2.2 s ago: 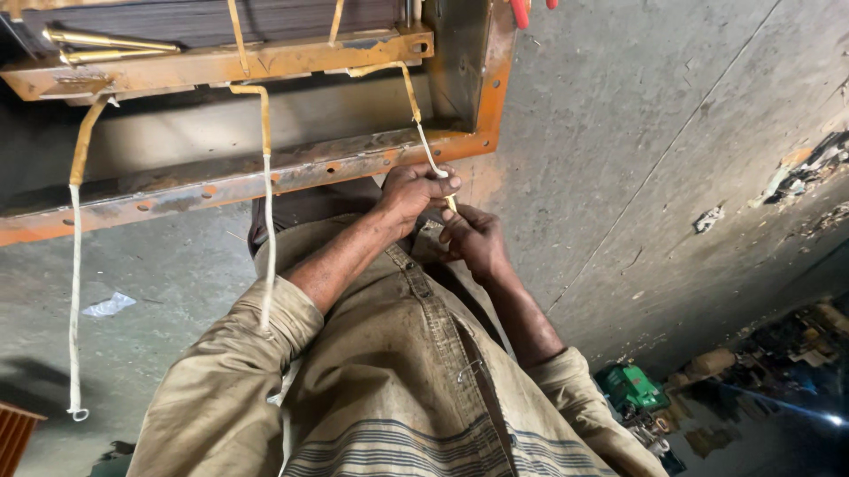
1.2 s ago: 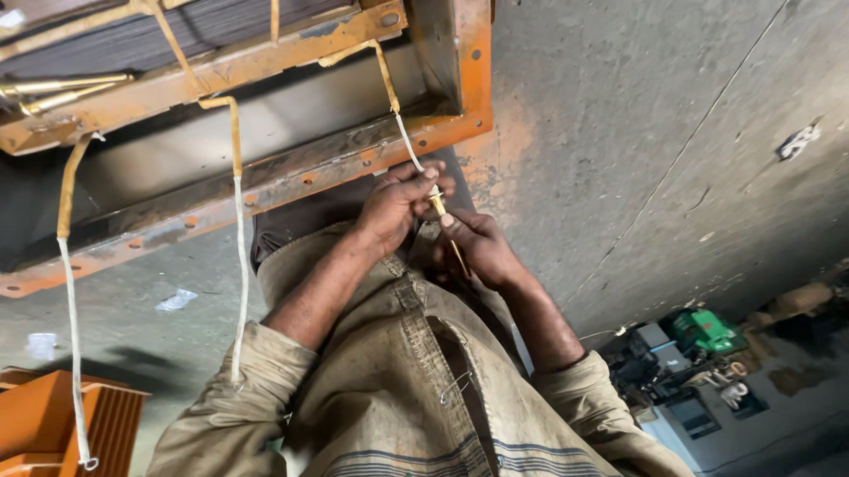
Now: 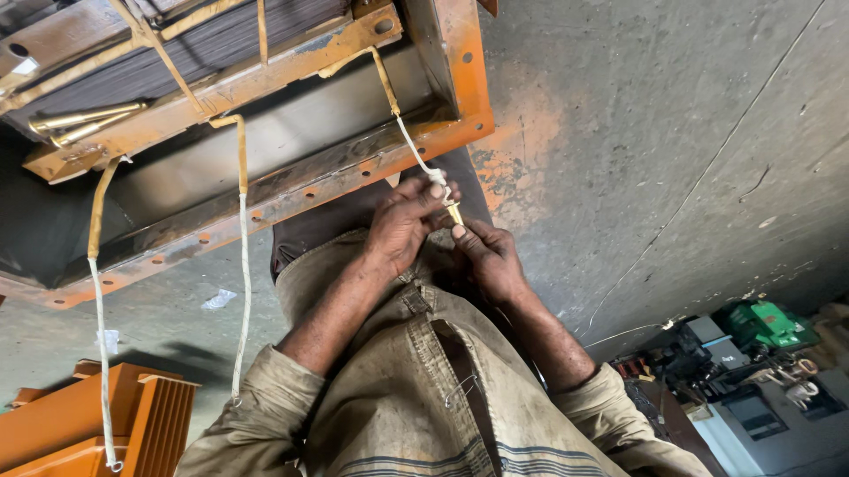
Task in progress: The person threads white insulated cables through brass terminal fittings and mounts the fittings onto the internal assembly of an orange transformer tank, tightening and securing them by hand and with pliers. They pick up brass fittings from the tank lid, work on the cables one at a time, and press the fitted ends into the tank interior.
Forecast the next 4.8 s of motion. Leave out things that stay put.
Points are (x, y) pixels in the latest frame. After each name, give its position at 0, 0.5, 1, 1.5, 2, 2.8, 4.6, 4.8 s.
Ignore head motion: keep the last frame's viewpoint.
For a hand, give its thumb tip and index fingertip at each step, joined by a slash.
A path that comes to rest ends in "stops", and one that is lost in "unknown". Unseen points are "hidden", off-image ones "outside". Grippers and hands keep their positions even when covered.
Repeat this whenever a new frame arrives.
white insulated cable with coiled end: (411, 144) (405, 148) (409, 145) (401, 148) (408, 143) (402, 157) (375, 110) (382, 109)
left hand: (435, 190)/(441, 181) (426, 178)/(444, 163) (446, 190)/(442, 189) (421, 196)/(442, 162) (424, 175)/(444, 167) (361, 90)/(367, 75) (371, 113)/(395, 94) (386, 117)/(410, 88)
right hand: (456, 230)/(444, 223) (458, 230)/(439, 231) (455, 231)/(444, 223) (453, 233)/(436, 227) (456, 230)/(440, 221) (462, 240)/(457, 235) (397, 94)/(370, 55) (432, 187)/(426, 164)

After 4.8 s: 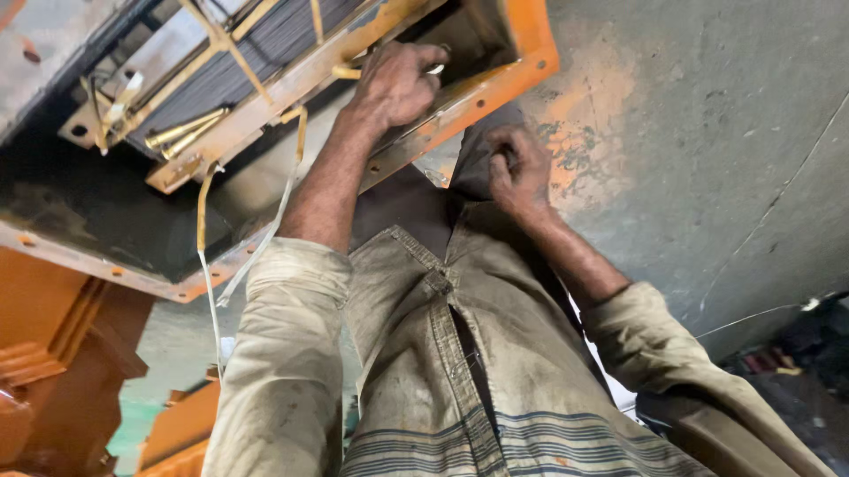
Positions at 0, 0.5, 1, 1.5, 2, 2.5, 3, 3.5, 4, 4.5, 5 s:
brass terminal rod: hidden hidden (429, 118) (465, 180) (456, 214) (456, 210) (464, 200) (473, 190) (473, 190) (486, 184) (482, 181)
white insulated cable with coiled end: (435, 69) (401, 90) (408, 57) (454, 125) (446, 145) (449, 147) (455, 142) (468, 142) (472, 142) (476, 146) (487, 164)
left hand: (440, 75)/(460, 41) (413, 102)/(428, 75) (395, 67)/(372, 51) (402, 64)/(394, 32) (440, 38)/(412, 29) (448, 53)/(448, 34) (439, 65)/(435, 39) (454, 174)/(447, 161) (485, 82)/(496, 104) (473, 80)/(493, 105) (486, 76)/(496, 105)
right hand: (495, 143)/(486, 119) (424, 91)/(419, 73) (452, 116)/(450, 106) (480, 176)/(485, 160) (466, 221)/(464, 201) (455, 207)/(470, 183) (454, 135)/(455, 100) (477, 174)/(475, 153) (476, 186)/(475, 165) (487, 177)/(482, 155) (478, 168)/(473, 144)

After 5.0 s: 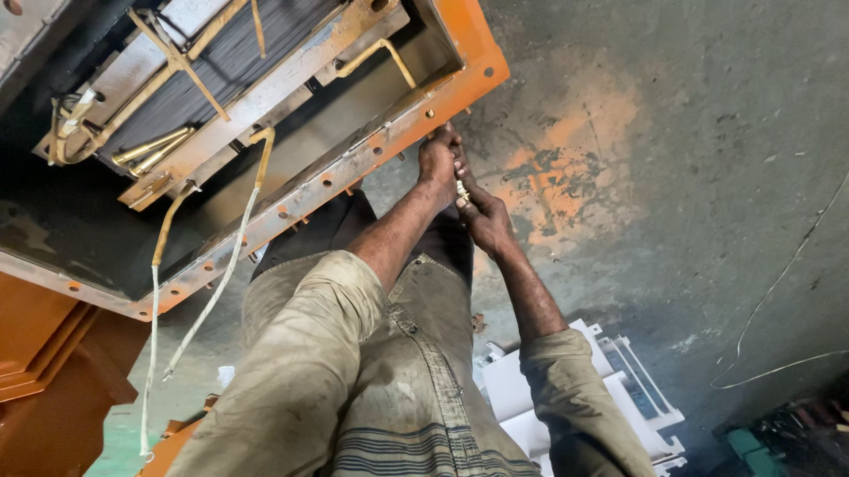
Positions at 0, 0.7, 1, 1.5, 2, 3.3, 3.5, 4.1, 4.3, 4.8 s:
brass terminal rod: (463, 203) (462, 186) (435, 134) stops
brass terminal rod: (150, 146) (150, 146) (150, 146) (150, 146) (150, 146) (150, 146) (150, 146) (172, 132) (165, 136) (99, 199)
white insulated cable with coiled end: (459, 183) (446, 141) (434, 123) stops
red-handled pliers: hidden hidden outside outside outside (522, 281) (507, 324) (486, 288) (501, 268) (499, 70)
left hand: (449, 93)/(462, 121) (471, 128)/(457, 116) (412, 199)/(396, 195) (313, 304)/(310, 298) (308, 344)/(299, 334) outside (145, 196)/(135, 175) (142, 134)/(147, 128) (128, 132)/(124, 119) (111, 192)/(77, 186)
right hand: (445, 185)/(441, 162) (473, 169)/(464, 134) (510, 183)/(495, 153) outside outside (500, 311)/(506, 235) (505, 303)/(499, 296) (449, 287)/(461, 284) (464, 273)/(474, 259) (454, 82)/(527, 24)

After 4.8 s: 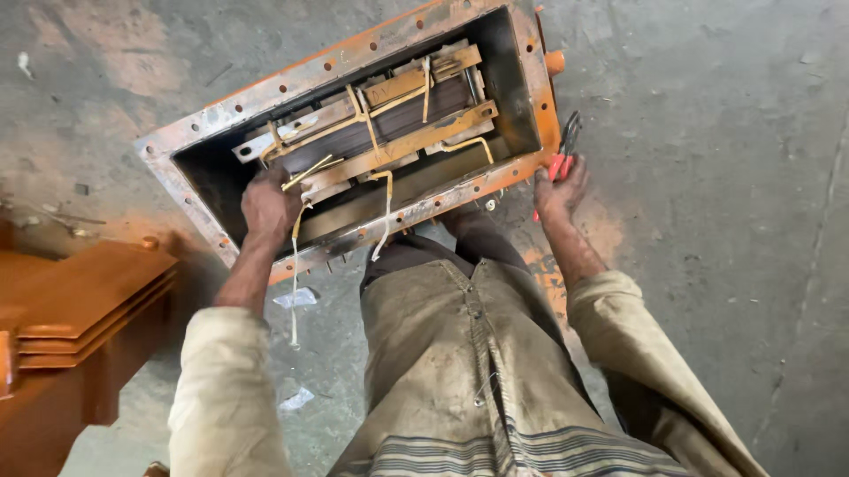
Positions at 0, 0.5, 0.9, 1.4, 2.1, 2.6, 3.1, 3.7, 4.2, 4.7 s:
brass terminal rod: (305, 174) (328, 346) (440, 318) (417, 285) (414, 289) (418, 301) (429, 307) (444, 346) (443, 344) (436, 334)
red-handled pliers: (564, 152) (551, 149) (548, 160) stops
left hand: (309, 173)/(291, 165) (262, 351)/(313, 322) (434, 318)/(440, 309) (414, 267)/(416, 254) (418, 265)/(415, 263) (413, 291)/(407, 277) (419, 298)/(420, 296) (433, 343)/(435, 334) (434, 350)/(437, 338) (431, 338)/(436, 331)
right hand: (536, 154)/(584, 130) (540, 146)/(588, 128) (455, 310)/(453, 309) (436, 308)/(435, 302) (426, 310)/(427, 305) (435, 319)/(434, 317) (442, 319)/(442, 317) (461, 353)/(460, 349) (456, 351)/(456, 346) (452, 342)/(452, 339)

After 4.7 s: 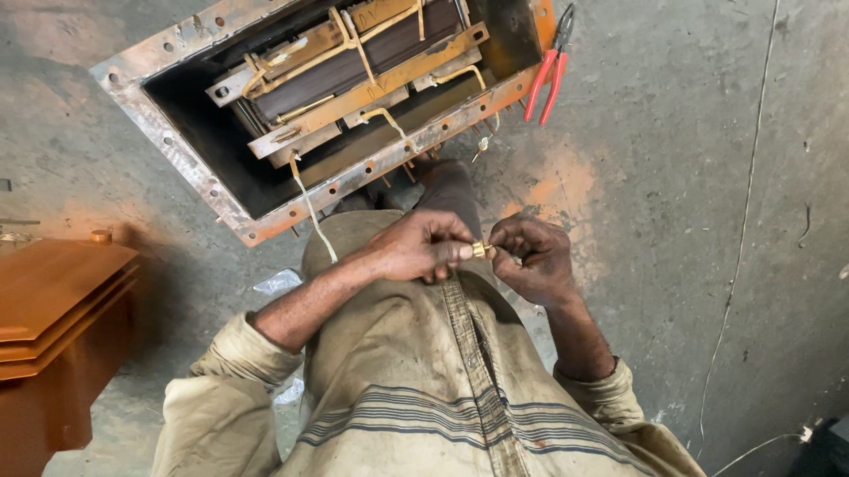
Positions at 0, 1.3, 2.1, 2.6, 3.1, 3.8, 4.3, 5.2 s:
brass terminal rod: (474, 249) (409, 206) (453, 200) (436, 196) (445, 203) (452, 202) (395, 165) (396, 175)
white insulated cable with looped end: (406, 140) (406, 140) (425, 156) (417, 151) (421, 147) (424, 145) (422, 147) (407, 146)
small brass screw: (488, 249) (480, 214) (484, 222) (473, 212) (475, 199) (477, 202) (427, 182) hidden
left hand: (471, 252)/(469, 250) (440, 219)/(430, 216) (471, 214)/(474, 208) (463, 212)/(467, 200) (455, 204)/(473, 185) (459, 204)/(482, 185) (429, 187)/(428, 180) (424, 199)/(431, 188)
right hand: (494, 251)/(496, 246) (487, 211)/(486, 205) (495, 223)/(494, 219) (487, 217)/(482, 210) (488, 207)/(482, 194) (481, 205)/(475, 197) (436, 190)/(431, 186) (448, 186)/(432, 197)

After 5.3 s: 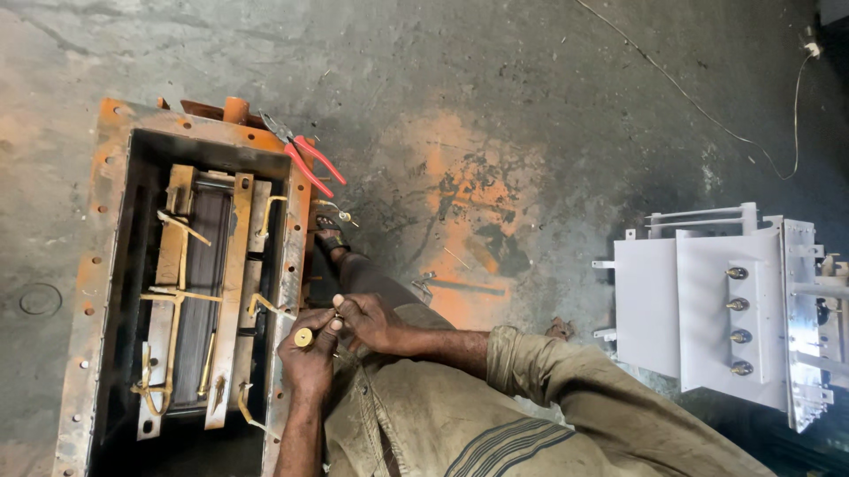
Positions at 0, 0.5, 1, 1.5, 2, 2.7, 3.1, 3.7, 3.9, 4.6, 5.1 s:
left hand: (339, 325)/(334, 314) (338, 315)/(334, 308) (333, 316)/(329, 308) (322, 318)/(318, 309) (327, 315)/(323, 307) (324, 316)/(320, 308) (333, 313)/(331, 305) (334, 314)/(331, 308) (331, 313)/(327, 307) (329, 312)/(330, 305) (335, 306)/(336, 300)
right hand: (338, 299)/(336, 320) (345, 301)/(346, 314) (343, 299)/(343, 311) (330, 298)/(334, 315) (325, 291)/(328, 316) (332, 296)/(337, 312) (334, 287)/(333, 310) (333, 289)/(340, 311) (339, 295)/(340, 307) (334, 293)/(337, 311) (341, 288)/(348, 306)

